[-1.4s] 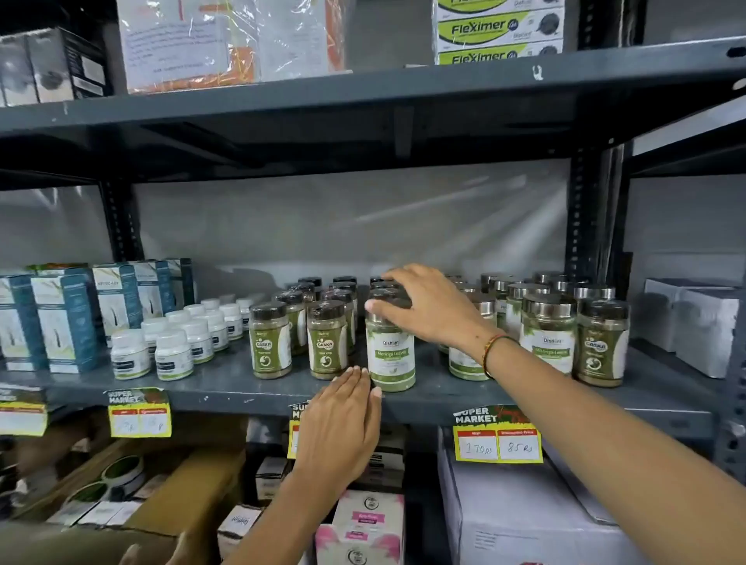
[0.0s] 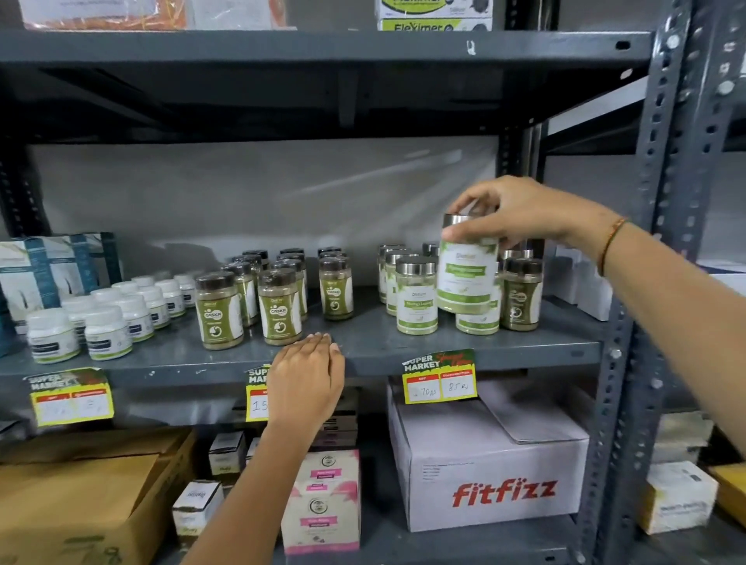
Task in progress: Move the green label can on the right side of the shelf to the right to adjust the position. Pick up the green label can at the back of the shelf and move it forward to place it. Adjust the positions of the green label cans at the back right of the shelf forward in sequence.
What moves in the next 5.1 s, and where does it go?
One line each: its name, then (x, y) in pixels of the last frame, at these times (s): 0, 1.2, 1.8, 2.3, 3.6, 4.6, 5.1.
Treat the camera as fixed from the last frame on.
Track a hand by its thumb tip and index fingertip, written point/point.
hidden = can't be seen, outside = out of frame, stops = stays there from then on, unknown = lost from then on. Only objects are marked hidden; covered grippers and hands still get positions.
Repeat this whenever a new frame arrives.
silver-lidded jar with white and green label: (467, 264) (566, 302) stops
dark-lidded jar with olive green label: (521, 294) (521, 294) (520, 294) (521, 266) (338, 302) stops
right hand: (444, 231)/(447, 216) (543, 284)/(556, 264) (505, 287)/(497, 257) (514, 264)/(505, 238) (330, 297)/(313, 273) (444, 237)/(448, 226) (523, 265)/(550, 242)

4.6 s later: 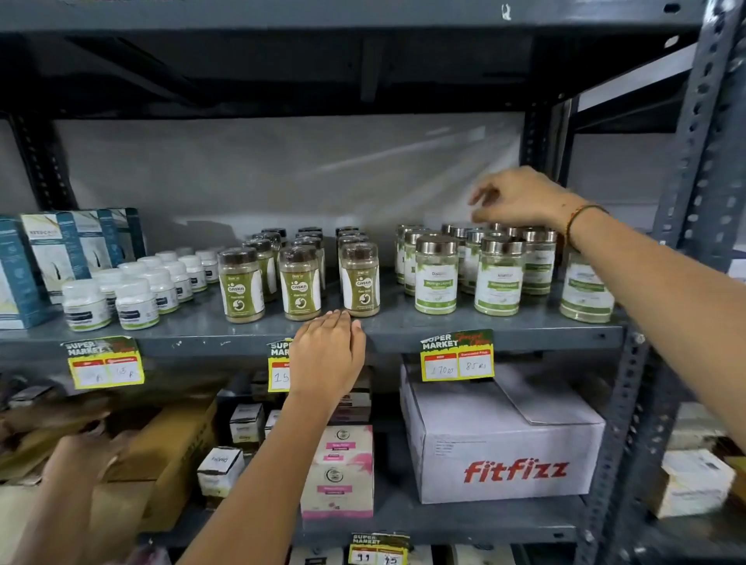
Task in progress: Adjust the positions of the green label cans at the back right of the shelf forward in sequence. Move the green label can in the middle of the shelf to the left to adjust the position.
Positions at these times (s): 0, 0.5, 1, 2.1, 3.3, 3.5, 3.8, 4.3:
silver-lidded jar with white and green label: (587, 288) (590, 283) (578, 280) (571, 273) stops
right hand: (467, 216)/(472, 205) (547, 247)/(577, 223) (549, 260)/(573, 247) (491, 232)/(495, 215) (409, 219)/(415, 191) (356, 256)/(358, 222) (345, 272)/(345, 237) (339, 273)/(346, 239)

